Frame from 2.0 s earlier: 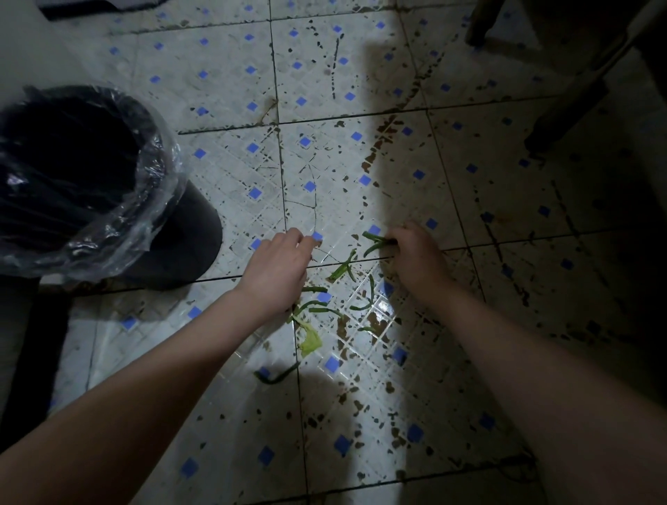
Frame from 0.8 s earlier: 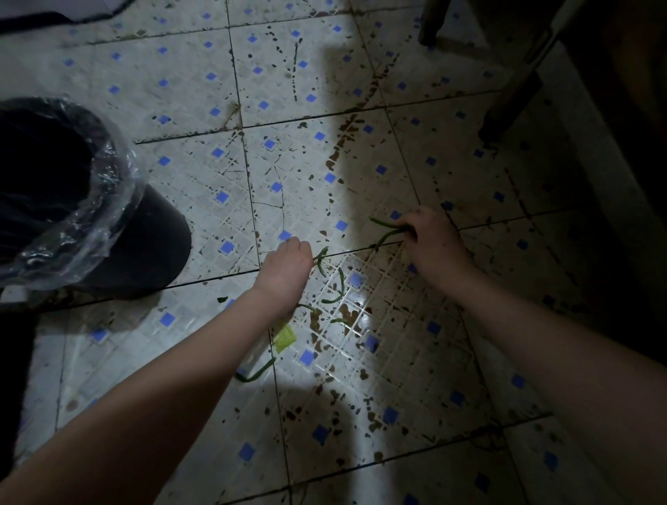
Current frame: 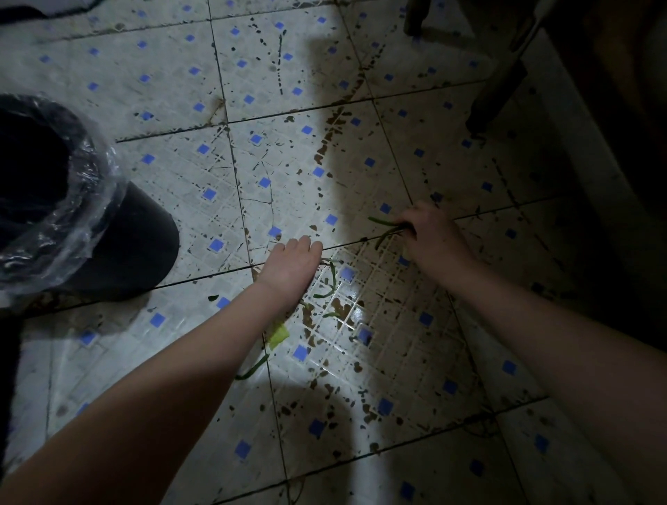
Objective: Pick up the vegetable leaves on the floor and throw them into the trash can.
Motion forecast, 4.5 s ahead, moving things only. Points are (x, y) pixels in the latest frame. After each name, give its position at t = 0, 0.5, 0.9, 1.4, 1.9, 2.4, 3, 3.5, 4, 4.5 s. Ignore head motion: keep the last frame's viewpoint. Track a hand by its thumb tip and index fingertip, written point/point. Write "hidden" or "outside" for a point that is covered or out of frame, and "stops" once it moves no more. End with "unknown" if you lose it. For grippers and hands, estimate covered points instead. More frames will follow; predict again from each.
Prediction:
bunch of green vegetable stems: (391, 227) (393, 230) (390, 230) (397, 230) (379, 219) (315, 183) (102, 154) outside outside outside
thin hooked green stem: (332, 283) (332, 283) (338, 276) (337, 271) (295, 239) (209, 185) outside hidden hidden hidden
left hand: (290, 272)/(311, 249) (302, 280)/(319, 257) (338, 284)/(327, 266) (298, 293)/(320, 272) (265, 260)/(274, 242) (132, 218)/(170, 186) outside outside outside outside
right hand: (407, 226)/(393, 218) (408, 228)/(394, 221) (406, 228)/(392, 223) (415, 227)/(399, 219) (396, 213)/(380, 212) (345, 176)/(322, 168) (144, 142)/(112, 127) (34, 146)/(1, 137) outside (11, 212)/outside

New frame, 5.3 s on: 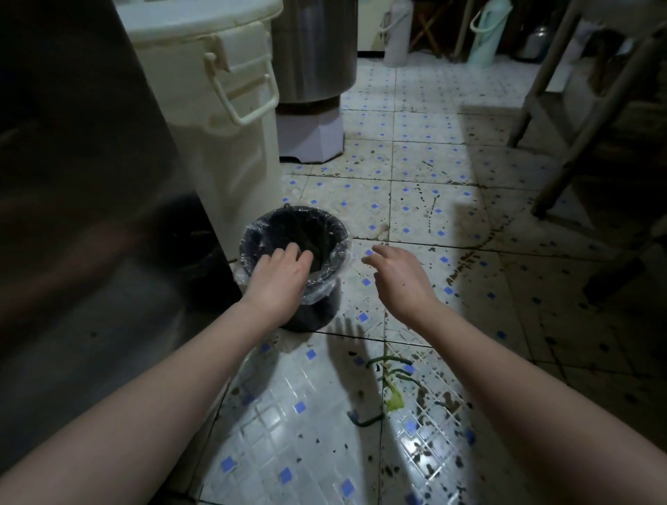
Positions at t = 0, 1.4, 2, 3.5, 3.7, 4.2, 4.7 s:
long arched green stem: (388, 358) (388, 358) (402, 367) (360, 351) (353, 353) (329, 371) (321, 372)
slender green stem: (409, 378) (409, 378) (413, 382) (355, 355) (350, 360) (327, 377) (319, 378)
light green leaf: (395, 400) (395, 400) (402, 377) (371, 362) stops
left hand: (299, 273)/(307, 256) (393, 365)/(389, 349) (382, 366)/(392, 356) (342, 357)/(351, 342) (337, 353)/(343, 344) (308, 381)/(317, 366) (300, 375)/(309, 363)
right hand: (384, 272)/(364, 251) (452, 356)/(433, 342) (454, 359)/(434, 347) (413, 378)/(401, 365) (404, 386)/(390, 375) (363, 413)/(359, 406) (372, 415)/(358, 405)

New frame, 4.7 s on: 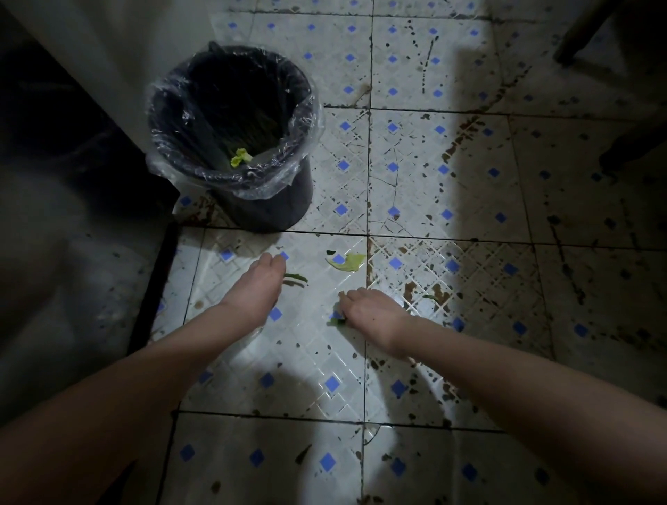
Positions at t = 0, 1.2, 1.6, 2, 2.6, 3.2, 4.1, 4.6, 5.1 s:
long arched green stem: (295, 276) (288, 275) (283, 277) (284, 278) (278, 280) (284, 278) (315, 242) (279, 163) hidden
slender green stem: (293, 283) (286, 284) (281, 283) (282, 284) (277, 285) (282, 282) (308, 234) hidden hidden
light green leaf: (351, 262) (351, 262) (351, 262) (351, 262) (351, 262) (329, 275) (372, 179) (349, 119) (283, 103)
dark green curved stem: (336, 322) (341, 287) (330, 301) (327, 294) hidden hidden hidden hidden hidden
left hand: (270, 283)/(279, 269) (264, 281)/(272, 269) (256, 284)/(267, 271) (259, 284)/(270, 269) (254, 288)/(265, 272) (263, 282)/(271, 272) (287, 243)/(295, 231) (249, 164)/(254, 153) (169, 139)/(188, 121)
right hand: (354, 315)/(338, 307) (355, 287)/(346, 283) (348, 299)/(331, 294) (351, 298)/(329, 286) (338, 286)/(331, 270) (344, 279)/(337, 273) (405, 193)/(381, 186) (389, 134)/(368, 127) (319, 119)/(296, 107)

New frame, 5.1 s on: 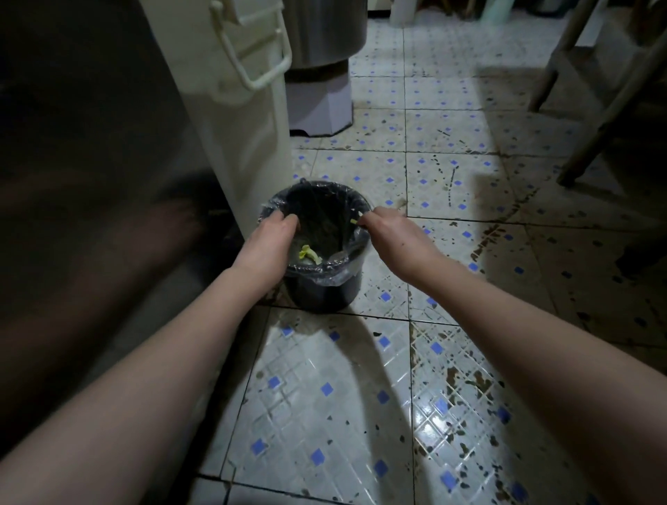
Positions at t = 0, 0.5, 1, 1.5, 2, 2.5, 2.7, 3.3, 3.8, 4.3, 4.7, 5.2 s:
left hand: (277, 241)/(290, 230) (266, 249)/(273, 242) (309, 254)/(320, 244) (369, 271)/(379, 263) (373, 322)/(379, 311) (376, 333)/(375, 330) (370, 333)/(375, 330) (387, 321)/(400, 312) (425, 302)/(433, 302) (435, 298)/(431, 298) (414, 302)/(426, 298) (406, 316)/(415, 315)
right hand: (381, 232)/(364, 223) (351, 240)/(326, 212) (429, 248)/(398, 227) (489, 288)/(454, 266) (484, 341)/(456, 317) (473, 356)/(454, 344) (476, 358)/(457, 344) (486, 355)/(460, 337) (493, 361)/(478, 343) (501, 353)/(484, 340) (502, 360)/(485, 346) (478, 382)/(475, 383)

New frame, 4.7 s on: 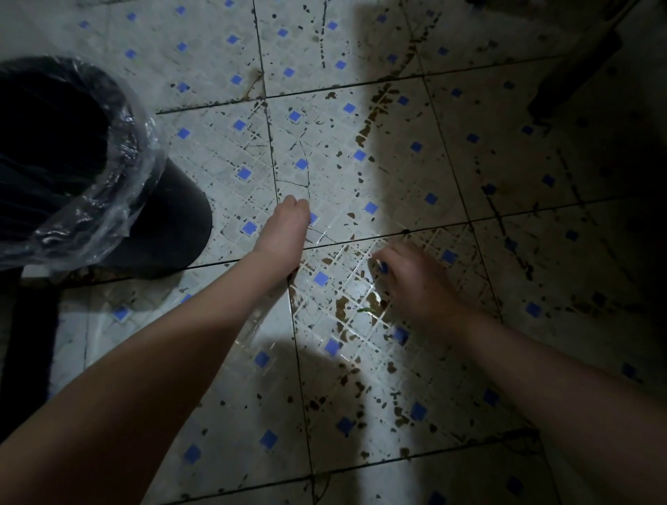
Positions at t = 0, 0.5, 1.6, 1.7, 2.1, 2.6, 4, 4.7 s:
short green stem piece: (366, 309) (361, 313) hidden hidden (394, 180) (208, 158) hidden hidden
left hand: (285, 227)/(301, 217) (274, 252)/(286, 247) (250, 289)/(260, 265) (241, 281)/(254, 262) (167, 222)/(196, 208) outside outside outside
right hand: (397, 274)/(376, 263) (371, 308)/(367, 311) (435, 265)/(425, 268) (442, 254)/(430, 257) (414, 171)/(407, 176) (213, 141)/(212, 150) (76, 150)/(59, 146) (144, 158)/(117, 147)

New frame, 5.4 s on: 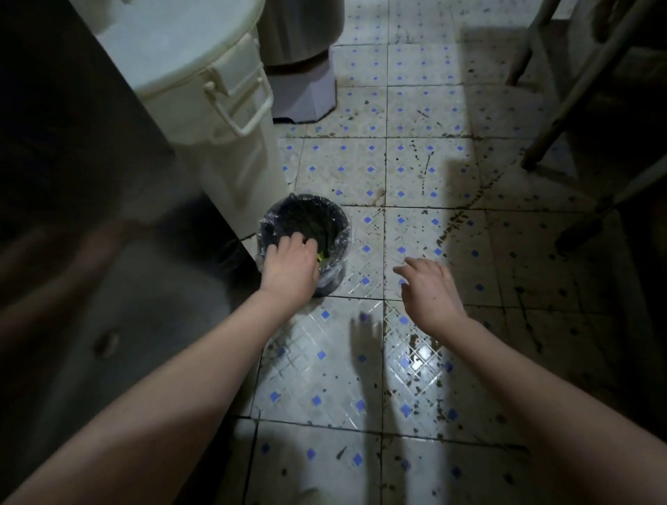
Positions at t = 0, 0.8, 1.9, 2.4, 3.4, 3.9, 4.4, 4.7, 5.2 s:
left hand: (313, 260)/(308, 247) outside unknown
right hand: (410, 283)/(394, 261) outside unknown

